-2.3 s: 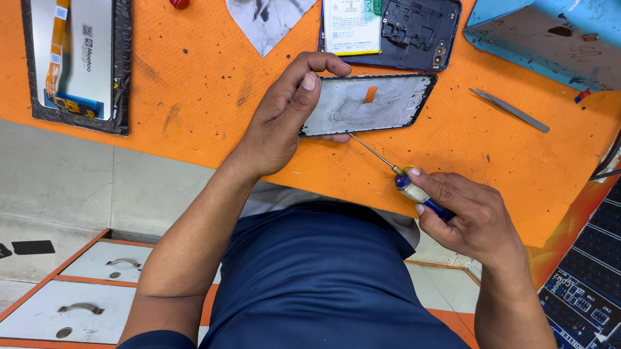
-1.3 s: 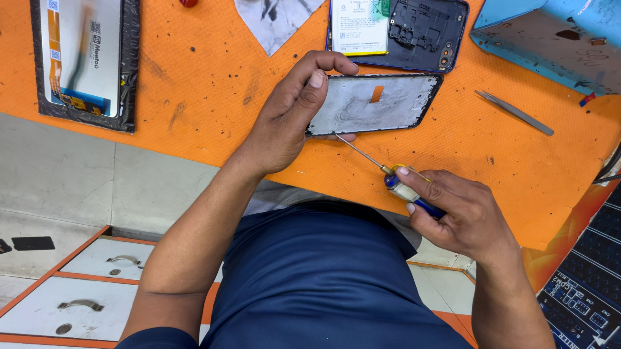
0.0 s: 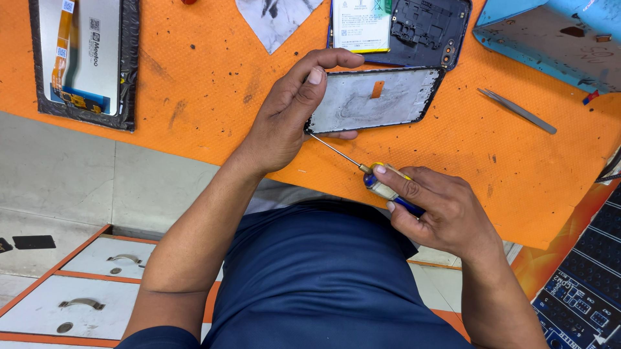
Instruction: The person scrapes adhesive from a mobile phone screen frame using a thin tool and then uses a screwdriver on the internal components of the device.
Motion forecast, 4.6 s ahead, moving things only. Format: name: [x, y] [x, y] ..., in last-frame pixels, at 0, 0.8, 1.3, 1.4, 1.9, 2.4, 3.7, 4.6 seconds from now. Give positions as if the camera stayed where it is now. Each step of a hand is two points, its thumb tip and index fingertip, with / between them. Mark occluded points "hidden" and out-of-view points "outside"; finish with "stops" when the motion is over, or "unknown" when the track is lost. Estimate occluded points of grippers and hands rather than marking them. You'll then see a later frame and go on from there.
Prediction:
silver phone frame with black rim: [375, 100] [376, 100] [380, 103] [379, 103] [380, 102] [375, 100] [362, 56] [347, 39]
thin rotary tool with blue and white handle: [380, 185] [414, 184] [415, 176] [418, 177] [467, 181] [451, 185] [367, 205] [351, 199]
left hand: [316, 73]/[357, 62] [321, 76]/[361, 71] [329, 84]/[362, 83] [326, 85]/[364, 78] [326, 77]/[364, 74] [320, 67]/[360, 68] [279, 62]/[347, 39] [264, 70]/[308, 28]
right hand: [395, 205]/[378, 168] [424, 203]/[416, 167] [436, 197]/[416, 161] [437, 198]/[420, 162] [474, 202]/[475, 165] [458, 206]/[463, 168] [374, 225]/[374, 185] [356, 219]/[358, 178]

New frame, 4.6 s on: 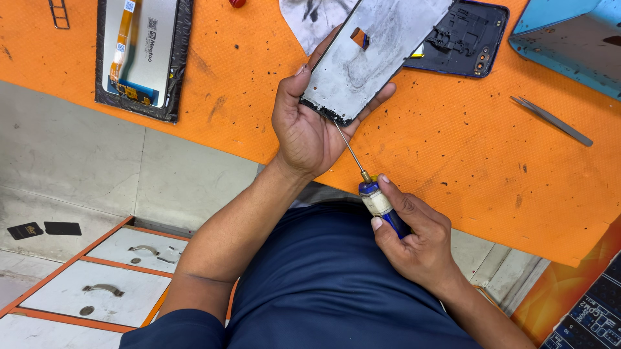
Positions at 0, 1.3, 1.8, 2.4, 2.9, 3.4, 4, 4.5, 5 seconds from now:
silver phone frame with black rim: [381, 42] [396, 80] [390, 80] [384, 75] [378, 71] [353, 82] [327, 81] [330, 84] [336, 87]
thin rotary tool with blue and white handle: [374, 198] [396, 215] [393, 215] [389, 219] [392, 216] [404, 215] [401, 221] [408, 212] [403, 216]
left hand: [300, 69]/[343, 32] [348, 76]/[391, 70] [346, 75]/[389, 71] [338, 73]/[383, 64] [355, 86]/[395, 66] [329, 90]/[386, 46] [240, 66]/[353, 38] [237, 79]/[326, 38] [248, 75]/[322, 42]
right hand: [377, 218]/[383, 177] [404, 234]/[402, 198] [401, 235]/[399, 198] [395, 239]/[394, 201] [400, 235]/[398, 198] [411, 233]/[410, 197] [406, 240]/[407, 204] [412, 232]/[417, 193] [406, 235]/[411, 196]

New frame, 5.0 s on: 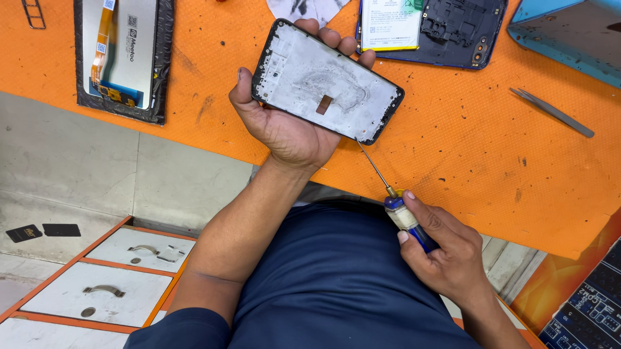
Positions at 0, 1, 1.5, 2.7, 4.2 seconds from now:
silver phone frame with black rim: [327, 82] [330, 87] [336, 87] [343, 93] [397, 110]
thin rotary tool with blue and white handle: [400, 212] [386, 206] [376, 200] [356, 192] [473, 148]
left hand: [234, 72]/[310, 36] [241, 68]/[314, 44] [255, 66]/[320, 38] [270, 64]/[330, 44] [342, 73]/[388, 87]
right hand: [403, 232]/[408, 192] [391, 228]/[393, 186] [381, 222]/[382, 180] [363, 215]/[362, 169] [459, 169]/[496, 131]

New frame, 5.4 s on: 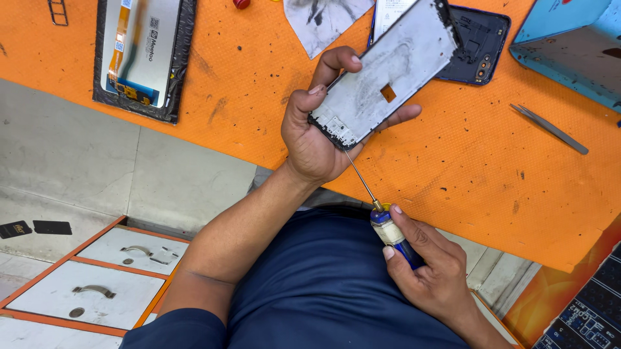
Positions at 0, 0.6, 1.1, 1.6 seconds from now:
thin rotary tool with blue and white handle: [385, 226] [382, 222] [377, 216] [359, 202]
left hand: [320, 90]/[353, 79] [308, 89]/[343, 74] [308, 79]/[349, 74] [307, 78]/[346, 77]
right hand: [387, 249]/[394, 206] [384, 244]/[390, 202] [380, 237]/[385, 195] [364, 226]/[367, 178]

